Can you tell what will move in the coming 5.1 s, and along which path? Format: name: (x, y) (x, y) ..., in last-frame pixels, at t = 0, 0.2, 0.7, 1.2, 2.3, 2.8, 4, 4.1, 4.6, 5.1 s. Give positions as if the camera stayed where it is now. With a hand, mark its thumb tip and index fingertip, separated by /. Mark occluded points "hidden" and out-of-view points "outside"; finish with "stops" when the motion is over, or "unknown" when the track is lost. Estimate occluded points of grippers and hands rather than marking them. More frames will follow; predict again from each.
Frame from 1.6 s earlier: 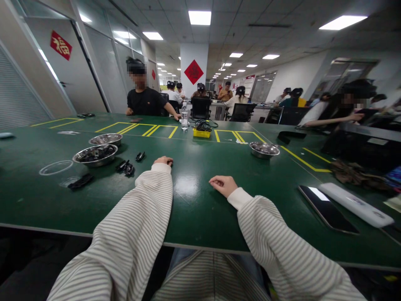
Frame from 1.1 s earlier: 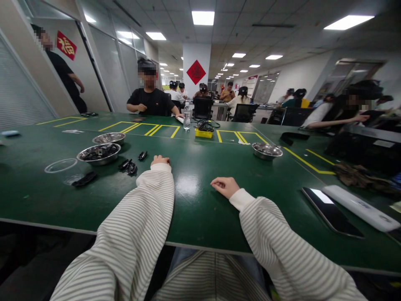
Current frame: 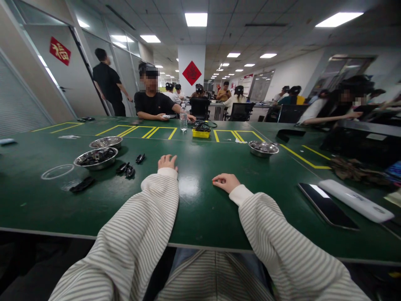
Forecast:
left hand: (177, 168)/(177, 158) (167, 165)/(167, 163) (188, 172)/(186, 170) (206, 187)/(209, 183) (209, 184)/(208, 181) stops

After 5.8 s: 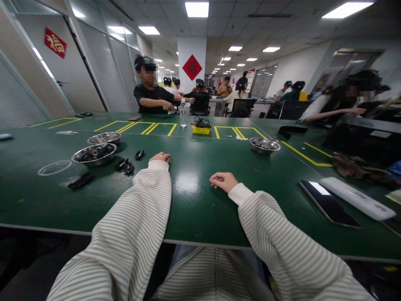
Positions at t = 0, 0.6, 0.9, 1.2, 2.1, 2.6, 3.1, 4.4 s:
small black adapter with silver plug: hidden hidden hidden (163, 161) hidden hidden (207, 182) (207, 178)
small dark adapter with orange end: hidden hidden hidden hidden hidden (208, 180) (217, 181) (211, 179)
left hand: (170, 159)/(170, 158) (166, 160)/(166, 159) (175, 163)/(175, 162) (201, 180)/(205, 174) (177, 168)/(181, 165) (206, 185)/(211, 178) (205, 184)/(206, 182) (207, 181)/(207, 179)

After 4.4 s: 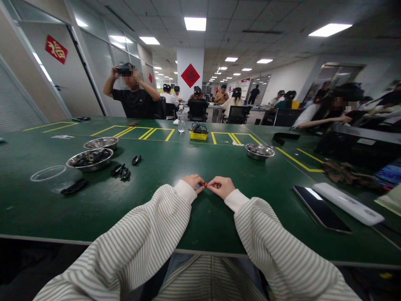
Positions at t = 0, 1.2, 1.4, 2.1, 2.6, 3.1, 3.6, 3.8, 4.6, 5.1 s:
small dark adapter with orange end: (207, 185) hidden hidden (165, 164) hidden hidden hidden hidden (215, 185) (214, 185)
left hand: (203, 188)/(203, 185) (164, 166)/(165, 166) (164, 167)/(165, 162) (200, 188)/(201, 186) (175, 169)/(174, 164) (182, 172)/(186, 170) (208, 187)/(214, 183) (210, 188)/(215, 183) (201, 188)/(204, 186) (202, 189)/(203, 183)

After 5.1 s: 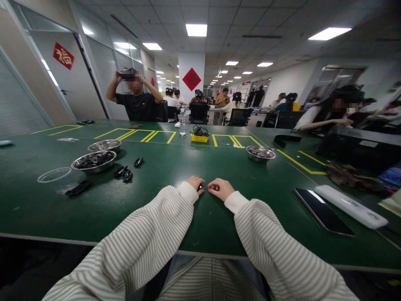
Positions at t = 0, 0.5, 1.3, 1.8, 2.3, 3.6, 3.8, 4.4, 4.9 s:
small black adapter with silver plug: (201, 187) (203, 186) (203, 184) (204, 184) hidden (162, 168) (162, 168) hidden hidden
small dark adapter with orange end: (215, 187) (208, 186) (208, 184) (209, 184) hidden hidden (206, 184) (215, 190) (215, 186)
left hand: (203, 191)/(204, 185) (204, 189)/(205, 186) (206, 187)/(207, 184) (206, 187)/(208, 183) (172, 168)/(173, 166) (204, 188)/(204, 186) (205, 185)/(204, 180) (176, 173)/(176, 171) (204, 192)/(208, 188)

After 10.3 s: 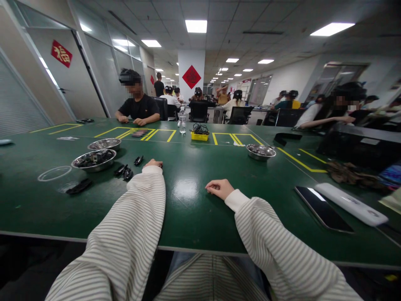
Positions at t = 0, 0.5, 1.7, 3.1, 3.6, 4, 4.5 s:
left hand: (162, 165)/(162, 164) (169, 164)/(169, 156) (168, 168)/(171, 167) (206, 190)/(206, 187) stops
right hand: (209, 189)/(206, 190) (209, 190)/(206, 190) (211, 181)/(210, 181) (213, 185)/(208, 183) stops

